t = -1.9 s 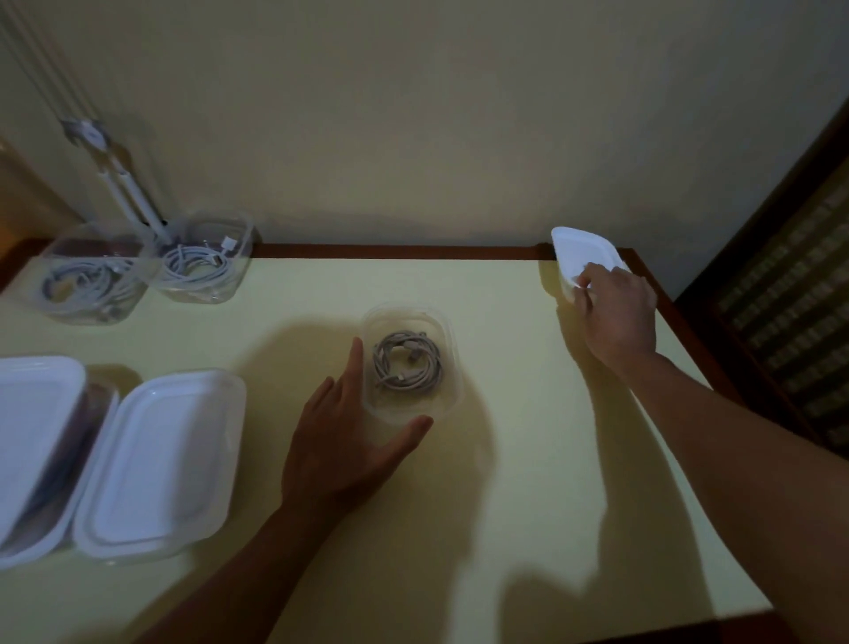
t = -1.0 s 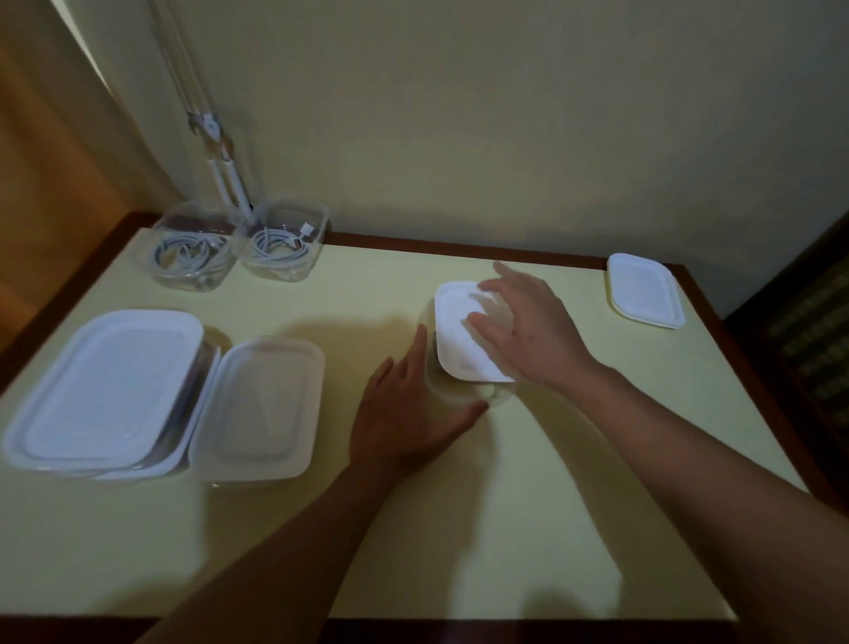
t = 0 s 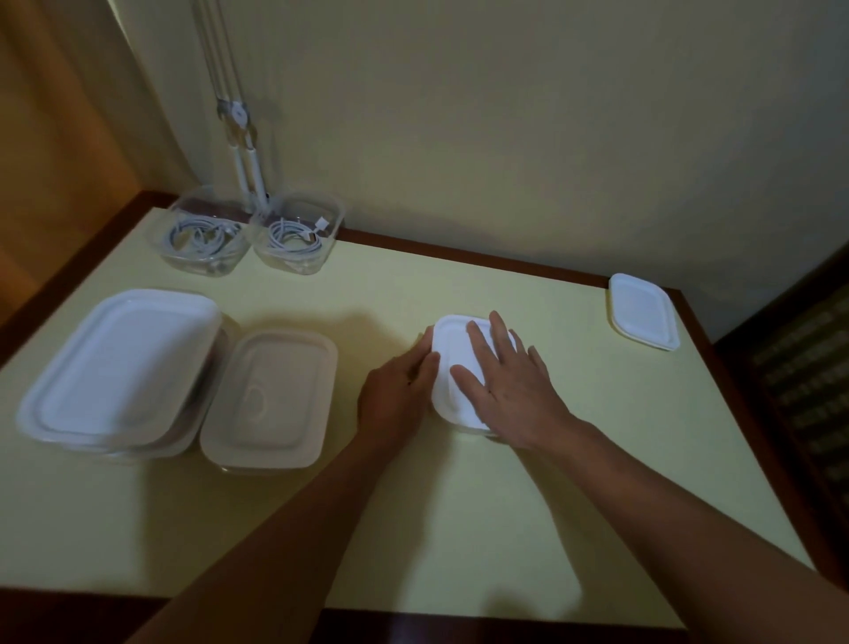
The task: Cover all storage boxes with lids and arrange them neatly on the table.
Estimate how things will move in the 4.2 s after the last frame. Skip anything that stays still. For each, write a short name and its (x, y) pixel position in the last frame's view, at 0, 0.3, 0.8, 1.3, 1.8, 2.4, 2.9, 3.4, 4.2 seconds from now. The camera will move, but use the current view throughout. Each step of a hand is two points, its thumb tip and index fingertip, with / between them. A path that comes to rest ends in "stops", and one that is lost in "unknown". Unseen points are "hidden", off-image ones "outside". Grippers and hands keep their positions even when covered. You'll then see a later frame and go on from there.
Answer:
clear plastic box with coiled cable: (474, 402) (469, 431) (469, 450) (384, 425) (256, 417) (264, 405) stops
white plastic lid: (472, 372) (469, 398) (471, 416) (391, 372) (257, 371) stops
clear plastic box with white cable: (299, 234) (299, 234) (299, 234) (299, 234) (299, 234) (299, 234) (316, 255) (429, 341) (505, 375)
left hand: (435, 353)/(435, 329) (426, 347)/(444, 352) (426, 377)/(428, 336) (360, 320)/(356, 271) (235, 332)/(201, 274) (227, 341)/(214, 280) (228, 342)/(217, 281) (240, 344)/(226, 291) (504, 427)/(436, 347)
right hand: (458, 368)/(472, 323) (449, 395)/(462, 343) (467, 398)/(483, 359) (443, 356)/(437, 318) (318, 359)/(311, 316) (344, 291)/(333, 244) (329, 291)/(351, 279) (449, 384)/(466, 381) (604, 392)/(609, 374)

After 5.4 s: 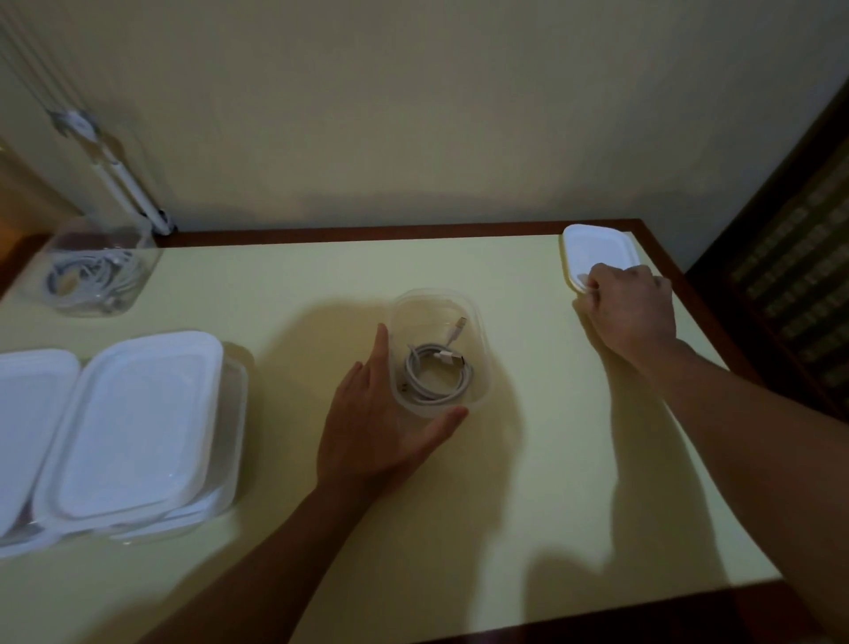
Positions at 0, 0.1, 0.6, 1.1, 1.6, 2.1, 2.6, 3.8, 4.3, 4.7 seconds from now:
clear plastic box with white cable: (438, 353) (438, 353) (439, 353) (427, 373) (430, 387) (441, 398) (430, 441) (223, 490) (210, 498) (230, 481)
white plastic lid: (600, 256) (602, 257) (604, 235) (449, 316) (438, 347) (440, 363) (429, 399) (225, 444) (212, 453) (225, 453)
left hand: (465, 410)/(379, 323) (464, 409)/(378, 323) (463, 407)/(379, 322) (466, 406)/(379, 326) (464, 406)/(390, 322) (387, 358)/(375, 318) (379, 367)/(372, 317) (1, 424)/outside (9, 421)/outside (8, 417)/outside
right hand: (596, 286)/(598, 284) (600, 290)/(603, 285) (598, 276)/(596, 265) (449, 380)/(428, 338) (423, 342)/(431, 292) (419, 359)/(422, 305) (402, 396)/(413, 334) (186, 451)/(197, 390) (154, 477)/(178, 399) (176, 372)/(182, 339)

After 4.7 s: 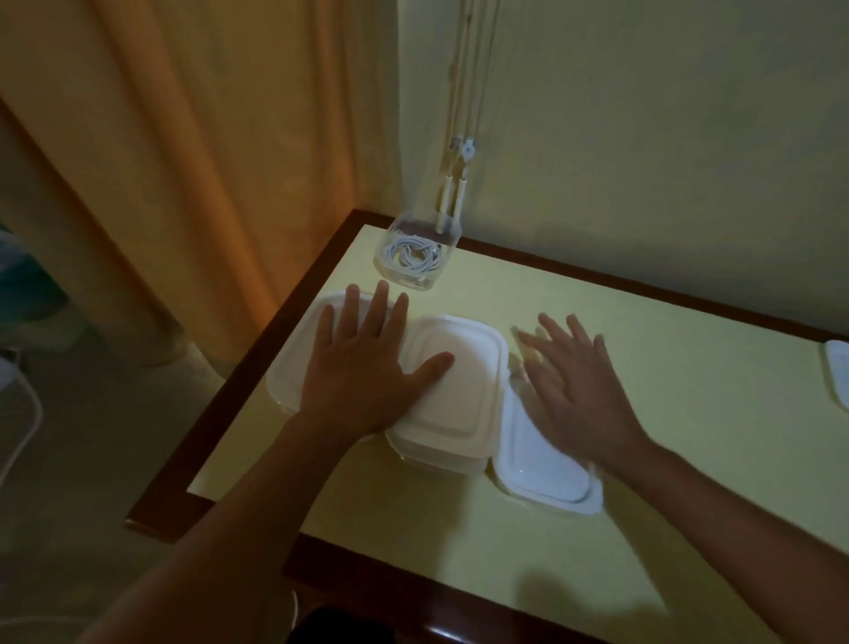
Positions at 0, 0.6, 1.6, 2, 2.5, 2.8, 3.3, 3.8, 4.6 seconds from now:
clear plastic box with thick cable coil: (417, 250) (426, 259) (729, 416) (739, 442) (747, 443) (751, 442) (751, 444) (745, 464) (747, 470)
white plastic lid: (838, 372) (838, 372) (838, 372) (838, 372) (838, 372) outside (808, 413) (732, 429) (701, 426)
left hand: (446, 356)/(403, 288) (444, 354)/(400, 287) (705, 423)/(654, 339) (813, 534)/(702, 406) (780, 493)/(693, 392) (786, 500)/(702, 395) (792, 506)/(701, 395) (790, 503)/(717, 403) (748, 458)/(707, 405)
right hand: (530, 360)/(518, 333) (438, 303)/(451, 289) (758, 465)/(791, 477) (795, 517)/(803, 479) outside outside outside (777, 488)/(756, 440) (743, 425)/(750, 384)

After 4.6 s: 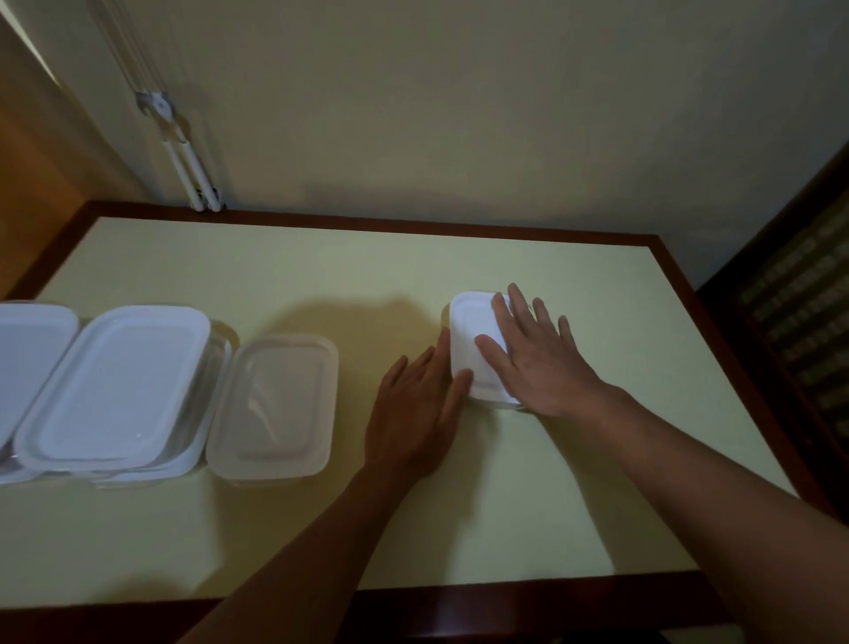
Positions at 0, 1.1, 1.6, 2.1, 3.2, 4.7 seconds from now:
clear plastic box with coiled cable: (126, 414) (126, 414) (126, 414) (126, 414) (228, 423) (404, 223)
white plastic lid: (115, 386) (115, 386) (115, 386) (115, 386) (221, 378) (403, 197)
clear plastic box with white cable: (275, 432) (275, 432) (275, 432) (275, 432) (352, 450) (472, 257)
white plastic lid: (273, 405) (273, 405) (273, 405) (273, 405) (351, 435) (472, 246)
clear plastic box with thick cable coil: (488, 380) (497, 443) (400, 415) (268, 415) (347, 408) (475, 223)
white plastic lid: (490, 347) (499, 422) (389, 384) (224, 388) (319, 383) (473, 192)
clear box with white lid: (159, 459) (159, 459) (159, 459) (159, 459) (242, 451) (405, 252)
clear box with white lid: (24, 365) (24, 365) (24, 365) (24, 365) (128, 362) (325, 192)
clear box with white lid: (16, 471) (16, 471) (16, 471) (16, 471) (132, 444) (333, 247)
left hand: (464, 372)/(449, 328) (454, 399)/(452, 341) (360, 347)/(350, 295) (173, 360)/(171, 310) (103, 399)/(52, 334) (338, 186)/(300, 161)
right hand: (484, 339)/(498, 297) (510, 400)/(523, 363) (450, 350)/(450, 314) (298, 356)/(309, 315) (334, 373)/(385, 327) (459, 189)/(483, 188)

